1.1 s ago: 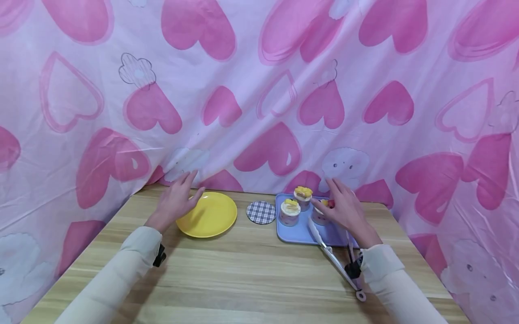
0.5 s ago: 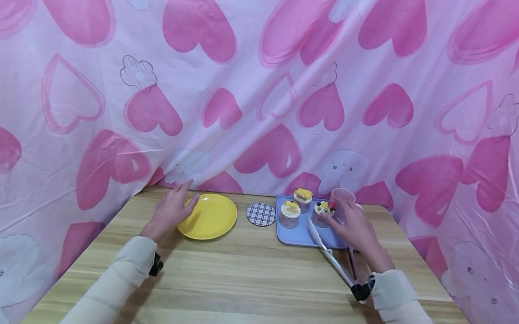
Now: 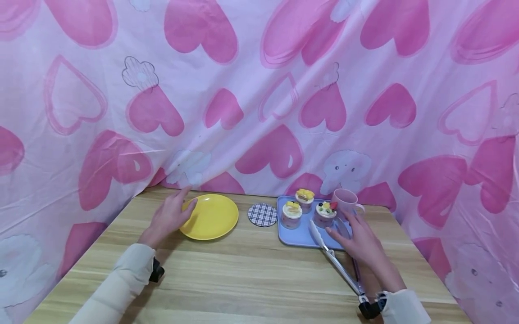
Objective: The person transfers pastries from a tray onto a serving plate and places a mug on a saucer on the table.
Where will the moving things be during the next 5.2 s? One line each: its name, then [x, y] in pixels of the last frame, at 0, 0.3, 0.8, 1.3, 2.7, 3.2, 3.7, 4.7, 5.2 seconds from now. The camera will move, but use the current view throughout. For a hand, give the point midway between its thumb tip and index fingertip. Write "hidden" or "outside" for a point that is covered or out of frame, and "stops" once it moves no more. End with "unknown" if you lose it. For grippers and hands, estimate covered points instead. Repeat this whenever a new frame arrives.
metal tongs with white tips: [340, 257] [340, 257] [340, 257] [341, 255] [348, 251] [348, 249] [348, 247] [348, 241] [347, 240]
left hand: [192, 194] [192, 195] [188, 201] [183, 207] [180, 213] stops
right hand: [336, 220] [338, 233] [341, 244] [345, 252] [354, 253] [353, 248] [354, 247] stops

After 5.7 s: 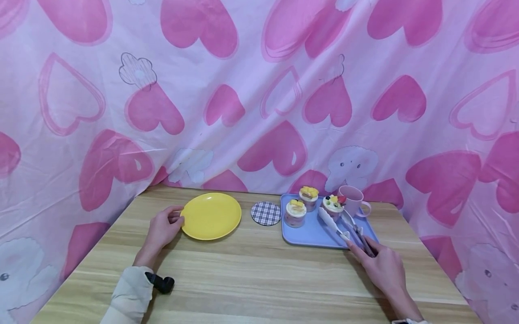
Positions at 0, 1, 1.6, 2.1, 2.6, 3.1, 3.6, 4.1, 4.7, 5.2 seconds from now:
metal tongs with white tips: [354, 238] [351, 230] [347, 224] [336, 216] [322, 212] [310, 213] [299, 213] [287, 212] [274, 216] [266, 217]
cupcake with strawberry and mixed fruit topping: [332, 206] [329, 200] [323, 193] [312, 186] [299, 183] [286, 184] [276, 184] [262, 184] [249, 189] [243, 193]
right hand: [361, 242] [358, 235] [351, 229] [341, 221] [326, 217] [313, 217] [303, 215] [291, 215] [276, 218] [270, 220]

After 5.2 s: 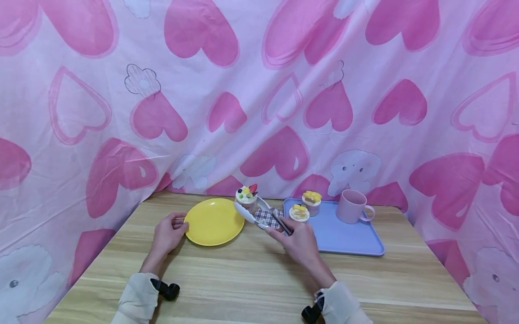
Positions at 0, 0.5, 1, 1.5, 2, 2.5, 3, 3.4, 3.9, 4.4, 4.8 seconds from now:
metal tongs with white tips: [268, 221] [264, 224] [259, 225] [250, 224] [243, 221] [240, 218] [241, 218] [243, 221] [245, 223] [250, 223] [258, 220]
cupcake with strawberry and mixed fruit topping: [246, 198] [240, 202] [237, 206] [228, 206] [221, 205] stops
right hand: [272, 225] [267, 227] [260, 228] [250, 226] [243, 224] [240, 222] [241, 226] [244, 223] [246, 226] [249, 225] [259, 220]

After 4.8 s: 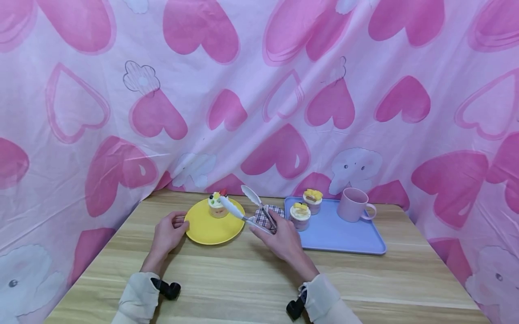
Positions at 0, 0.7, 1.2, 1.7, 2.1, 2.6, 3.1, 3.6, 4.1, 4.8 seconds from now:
metal tongs with white tips: [259, 219] [271, 220] [284, 223] [309, 224] [321, 225] [324, 229] [324, 233] [323, 234] [323, 234] [319, 232]
right hand: [260, 219] [273, 221] [284, 227] [308, 231] [319, 230] [325, 230] [324, 235] stops

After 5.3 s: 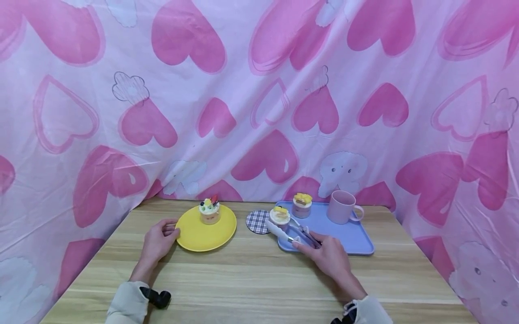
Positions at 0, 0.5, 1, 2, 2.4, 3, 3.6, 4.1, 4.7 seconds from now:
metal tongs with white tips: [302, 237] [297, 236] [289, 236] [275, 239] [267, 240] [261, 241] [257, 240] [256, 237] [250, 238]
cupcake with cream and yellow topping: [280, 219] [274, 217] [266, 217] [250, 221] [243, 223] [236, 224] [234, 223] [231, 221] [227, 219]
right hand: [303, 239] [298, 238] [288, 237] [274, 240] [266, 241] [259, 244] [256, 241] [253, 239] [246, 238]

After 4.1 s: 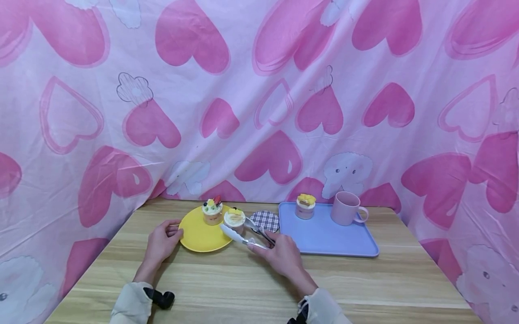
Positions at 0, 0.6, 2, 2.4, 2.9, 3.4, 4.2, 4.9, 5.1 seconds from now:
metal tongs with white tips: [259, 238] [253, 239] [250, 243] [239, 245] [230, 245] [235, 247] [257, 247] [276, 234] [280, 232]
cupcake with cream and yellow topping: [234, 221] [230, 220] [219, 226] [208, 228] [200, 228] stops
right hand: [256, 240] [250, 239] [249, 246] [237, 255] [228, 256] [233, 258] [254, 257] [274, 240] [279, 234]

